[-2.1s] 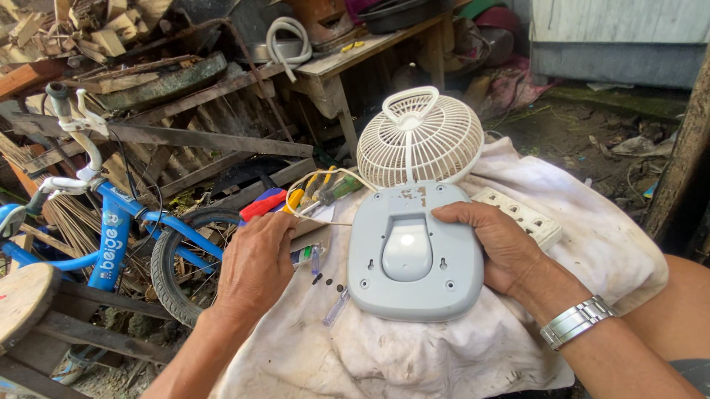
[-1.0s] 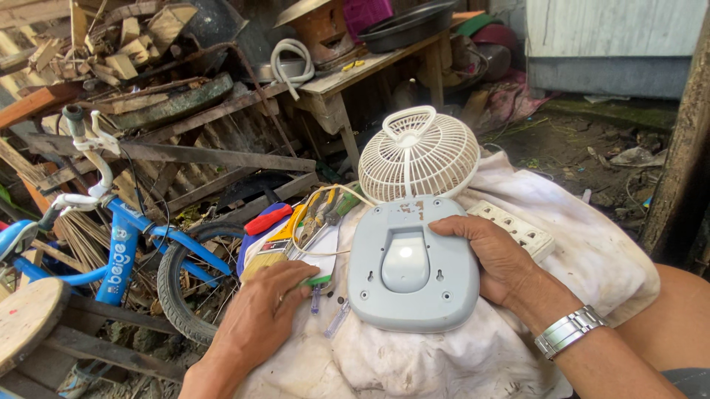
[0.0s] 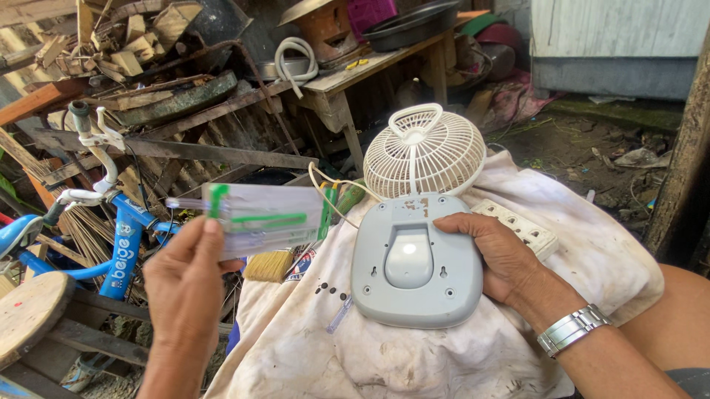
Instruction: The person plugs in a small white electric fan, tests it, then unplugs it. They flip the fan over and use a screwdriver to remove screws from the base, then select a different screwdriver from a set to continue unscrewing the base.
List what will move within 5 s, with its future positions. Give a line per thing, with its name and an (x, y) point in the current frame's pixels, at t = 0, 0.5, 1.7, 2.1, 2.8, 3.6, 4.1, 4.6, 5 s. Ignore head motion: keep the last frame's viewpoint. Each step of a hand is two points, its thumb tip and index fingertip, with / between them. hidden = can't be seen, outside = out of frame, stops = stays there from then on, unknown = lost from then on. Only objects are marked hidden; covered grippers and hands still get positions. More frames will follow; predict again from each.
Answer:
green and clear screwdriver set package: (267, 218) (271, 213) (316, 231) (315, 230) (316, 230) (318, 227) stops
long screwdriver with clear purple handle: (197, 204) (201, 226) hidden hidden hidden hidden hidden hidden hidden
left hand: (215, 226)/(229, 216) (212, 234)/(228, 226) (293, 273)/(271, 280) (284, 278)/(268, 273) (288, 259)/(263, 253) (299, 259)/(290, 251) (302, 260)/(294, 250) (304, 261)/(298, 269) (298, 258)/(294, 257)

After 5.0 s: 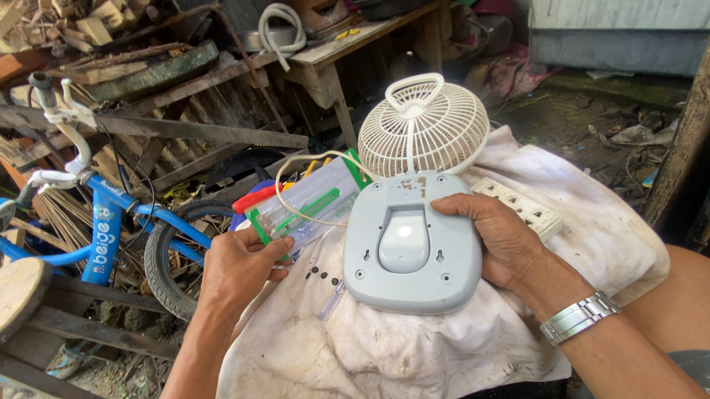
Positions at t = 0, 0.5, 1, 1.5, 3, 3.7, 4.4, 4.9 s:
small white electric fan with gray base: (410, 191) (411, 192) (412, 192) (414, 192) (454, 193) (448, 190) (433, 191) (433, 187)
green and clear screwdriver set package: (308, 206) (302, 198) (295, 203) (296, 204) (305, 203) (291, 209) (286, 225) (296, 223)
long screwdriver with clear purple handle: hidden hidden hidden hidden hidden hidden (211, 245) (232, 254)
left hand: (287, 242)/(283, 241) (277, 235)/(266, 233) (260, 236)/(259, 239) (247, 246)/(253, 236) (263, 242)/(269, 228) (209, 242)/(218, 244) (203, 241)/(210, 242) (231, 244)/(242, 241)
right hand: (437, 205)/(420, 199) (437, 206)/(420, 202) (437, 206)/(419, 201) (437, 206)/(420, 201) (463, 206)/(456, 204) (460, 205)/(448, 203) (445, 204)/(433, 201) (447, 203)/(434, 196)

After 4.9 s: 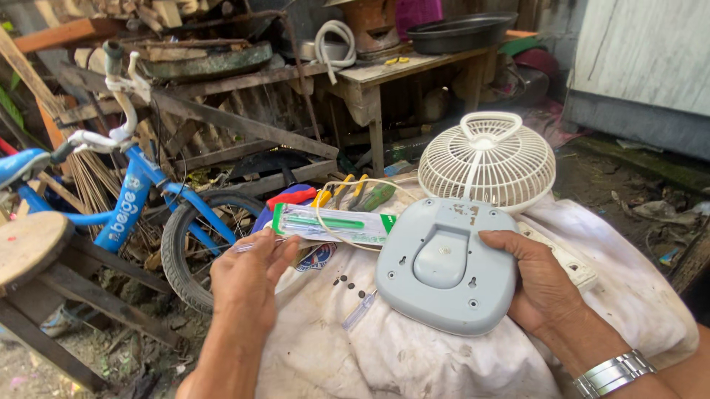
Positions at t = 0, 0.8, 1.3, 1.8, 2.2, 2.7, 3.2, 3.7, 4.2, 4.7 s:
small white electric fan with gray base: (460, 216) (467, 210) (469, 212) (469, 211) (479, 203) stops
green and clear screwdriver set package: (333, 225) (323, 219) (356, 204) (332, 235) (328, 242) (308, 262) (339, 246) (307, 263) stops
long screwdriver with clear purple handle: (264, 243) (255, 236) (295, 241) (292, 282) (291, 294) (255, 313) (217, 329) (241, 352) (267, 378) (281, 364)
small screwdriver with clear purple handle: hidden hidden hidden hidden hidden hidden (292, 367) (292, 367) (292, 367) (274, 365)
left hand: (266, 233)/(275, 232) (239, 224)/(259, 235) (283, 235)/(295, 236) (271, 284)/(272, 287) (280, 310)/(276, 302) (235, 334)/(243, 329) (206, 349)/(222, 344) (245, 370)/(246, 368) (277, 393)/(271, 397) (282, 385)/(280, 389)
right hand: (487, 235)/(469, 226) (486, 232)/(471, 223) (488, 236)/(476, 228) (486, 233)/(475, 223) (445, 264)/(508, 203) (307, 273)/(308, 239) (233, 282)/(236, 247) (231, 347)/(262, 349) (225, 357)/(248, 359) (216, 352)/(239, 354)

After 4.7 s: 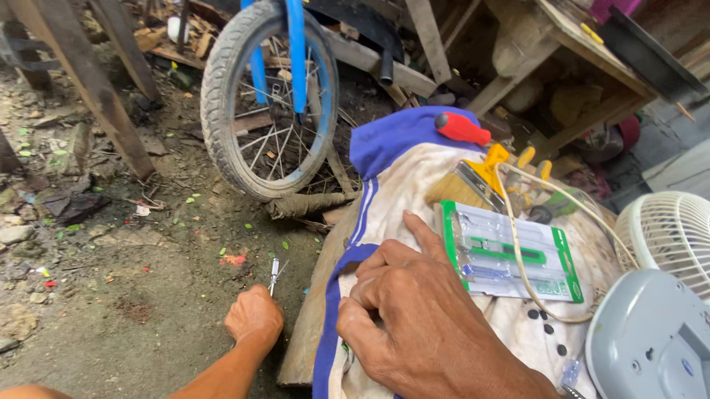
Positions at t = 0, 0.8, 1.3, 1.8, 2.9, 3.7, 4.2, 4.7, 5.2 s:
small white electric fan with gray base: (657, 297) (657, 297) (657, 297) (657, 297) (657, 297) (623, 291) (631, 267) (631, 273) (627, 274)
green and clear screwdriver set package: (509, 253) (509, 253) (509, 253) (532, 291) outside stops
long screwdriver with clear purple handle: (277, 277) (414, 92) (552, 217) (490, 177) (680, 291) outside outside outside outside
small screwdriver with clear purple handle: (273, 276) (465, 86) (625, 188) outside outside outside outside hidden hidden
left hand: (269, 301)/(262, 300) (404, 148)/(388, 150) (542, 237)/(518, 225) (496, 218)/(447, 217) (682, 325)/(621, 315) outside/(701, 330) outside outside outside
right hand: (352, 315)/(377, 334) (510, 301)/(490, 260) (582, 362)/(559, 259) (594, 365)/(573, 263) outside outside outside outside outside

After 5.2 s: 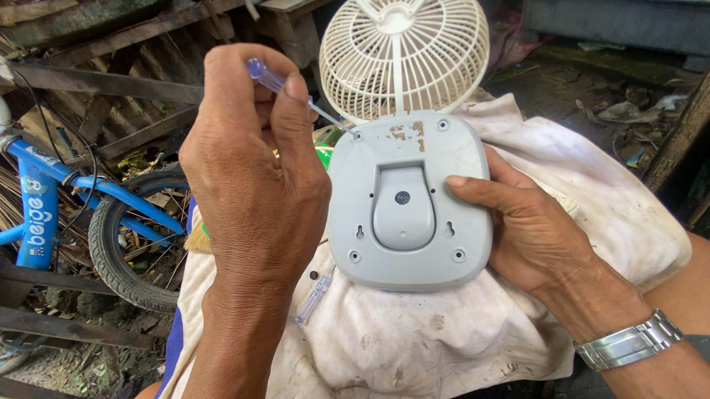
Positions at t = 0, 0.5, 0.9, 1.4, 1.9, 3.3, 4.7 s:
small white electric fan with gray base: (404, 144) (408, 145) (406, 148) (402, 164) (404, 166) (402, 166) (398, 169)
long screwdriver with clear purple handle: (302, 99) (317, 82) (325, 83) (328, 76) (319, 59) (317, 52) (311, 55)
left hand: (294, 71)/(284, 73) (319, 68)/(313, 63) (324, 72)/(320, 30) (334, 69)/(333, 26) (322, 45)/(328, 30) (332, 35)/(319, 43) (330, 51)/(319, 49)
right hand: (456, 183)/(440, 142) (463, 185)/(446, 143) (461, 187)/(442, 148) (439, 183)/(421, 173) (424, 166)/(420, 177) (424, 166)/(423, 180) (412, 158)/(404, 157)

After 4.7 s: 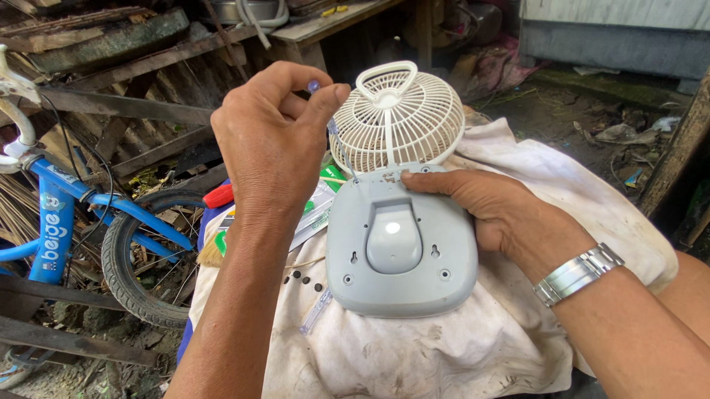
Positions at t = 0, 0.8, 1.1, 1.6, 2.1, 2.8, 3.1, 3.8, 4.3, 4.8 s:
long screwdriver with clear purple handle: (317, 94) (320, 91) (324, 97) (328, 89) (330, 84) (326, 87) (326, 87) (319, 96) (322, 90) (316, 88)
left hand: (334, 91)/(324, 89) (323, 86)/(327, 71) (334, 80)/(330, 66) (325, 76)/(333, 51) (347, 70)/(337, 75) (339, 80)/(336, 68) (344, 82)/(345, 73) (339, 85)/(328, 92) (313, 85)/(331, 66) (330, 84)/(329, 69)
right hand: (406, 180)/(401, 178) (419, 170)/(408, 180) (422, 172)/(410, 177) stops

